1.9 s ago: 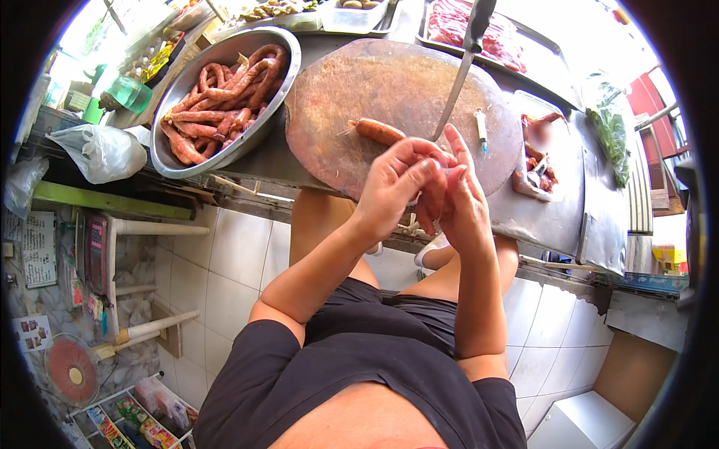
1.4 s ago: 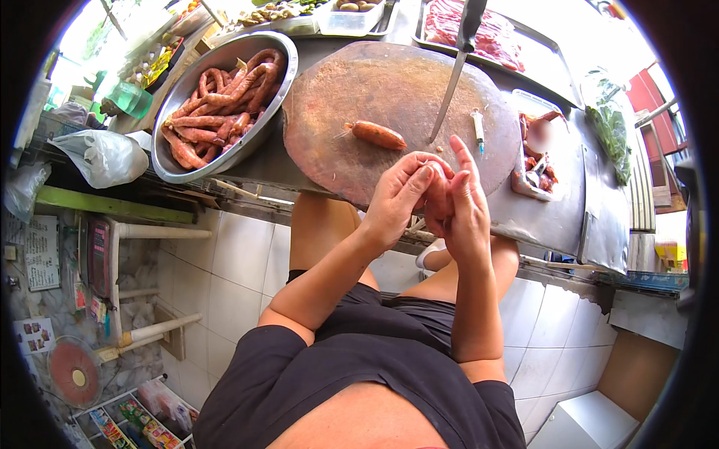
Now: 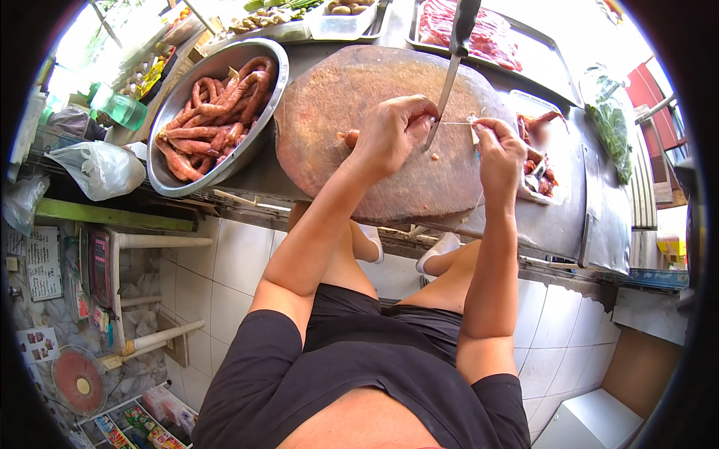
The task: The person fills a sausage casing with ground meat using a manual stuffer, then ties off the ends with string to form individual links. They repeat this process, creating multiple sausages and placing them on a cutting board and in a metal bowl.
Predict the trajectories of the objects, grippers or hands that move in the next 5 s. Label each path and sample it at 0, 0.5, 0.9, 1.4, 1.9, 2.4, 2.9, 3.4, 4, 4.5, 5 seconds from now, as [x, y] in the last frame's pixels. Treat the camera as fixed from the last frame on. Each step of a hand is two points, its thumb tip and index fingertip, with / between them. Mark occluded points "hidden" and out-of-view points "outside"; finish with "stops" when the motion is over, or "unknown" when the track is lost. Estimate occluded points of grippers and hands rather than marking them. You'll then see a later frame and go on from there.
short sausage link with a tied end: [356, 139] [356, 139] [356, 139] [378, 155] [392, 208] [399, 200] [400, 206] [378, 194] [374, 193] [358, 169] [369, 168]
piece of thin white string: [454, 122] [479, 148] [455, 164] [440, 185] [422, 207] [419, 213] [419, 216] [438, 185] stops
left hand: [429, 123]/[431, 117] [266, 109]/[264, 106] [310, 157]/[305, 126] [385, 161]/[393, 141] [408, 183]/[426, 188] [422, 195]/[431, 190] [423, 199]/[432, 188] [388, 158]/[415, 159] [372, 152]/[383, 168] [336, 134]/[353, 142] [353, 146]/[363, 136]
right hand: [481, 124]/[474, 122] [499, 149]/[493, 143] [466, 168]/[464, 151] [440, 193]/[436, 181] [425, 178]/[424, 165] [431, 184]/[430, 182] [426, 192]/[425, 187] [440, 161]/[444, 152] [442, 151]/[443, 151] [550, 125]/[550, 121] [562, 157]/[555, 150]

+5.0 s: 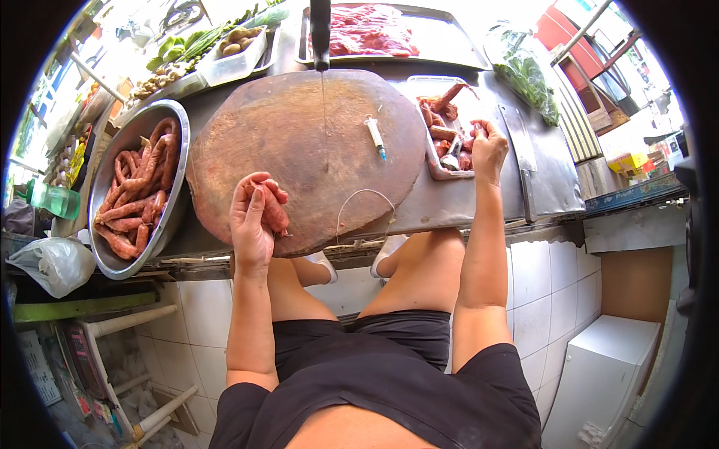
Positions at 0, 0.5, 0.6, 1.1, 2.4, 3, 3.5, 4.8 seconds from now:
short sausage link with a tied end: [272, 209] [269, 209] [270, 208] [266, 198] [297, 168] stops
piece of thin white string: [362, 191] [362, 191] [362, 191] [362, 191] [393, 203] [356, 221] [343, 217] [372, 231]
left hand: [258, 189]/[265, 176] [259, 193]/[261, 171] [245, 194]/[255, 165] [222, 195]/[246, 160] [374, 234]/[382, 233] [287, 209]/[316, 190] [301, 217]/[331, 202] [352, 245]/[355, 224]
right hand: [477, 125]/[469, 121] [464, 115]/[464, 121] [462, 113]/[462, 115] [466, 121]/[467, 117] [397, 187]/[401, 189] [348, 239]/[350, 217] [339, 236]/[340, 233] [360, 234]/[360, 232]

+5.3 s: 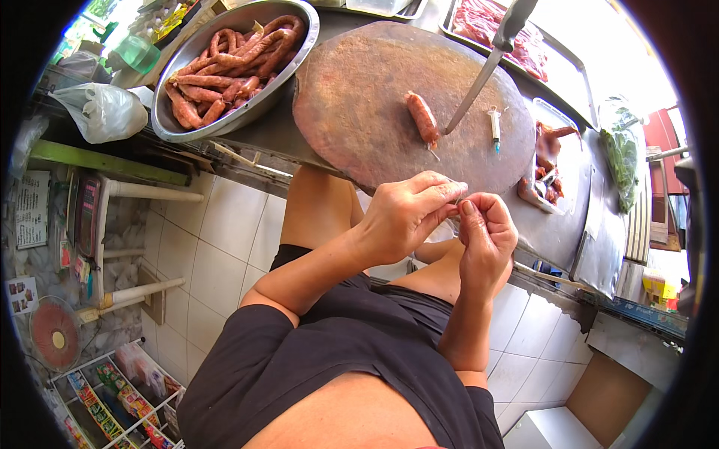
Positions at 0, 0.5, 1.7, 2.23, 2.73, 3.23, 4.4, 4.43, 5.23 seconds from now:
short sausage link with a tied end: [422, 118] [422, 118] [422, 118] [422, 118] [408, 122] [400, 145] [417, 211] [415, 210] [412, 225]
piece of thin white string: [455, 216] [457, 218] [440, 180] [410, 221] [409, 209] [437, 199] [418, 221] [418, 219] [416, 229]
left hand: [450, 208]/[460, 185] [449, 212]/[461, 192] [441, 199]/[444, 170] [406, 119]/[410, 92] [391, 114]/[392, 103] [398, 114]/[418, 115] [418, 203]/[438, 203] [416, 201]/[437, 199] [420, 199]/[438, 211]
right hand: [466, 201]/[462, 202] [469, 200]/[467, 198] [457, 193]/[459, 194] [425, 228]/[419, 192] [407, 220]/[405, 189] [435, 207]/[439, 167] [425, 216]/[440, 179] [426, 216]/[442, 177] [435, 212]/[434, 202]

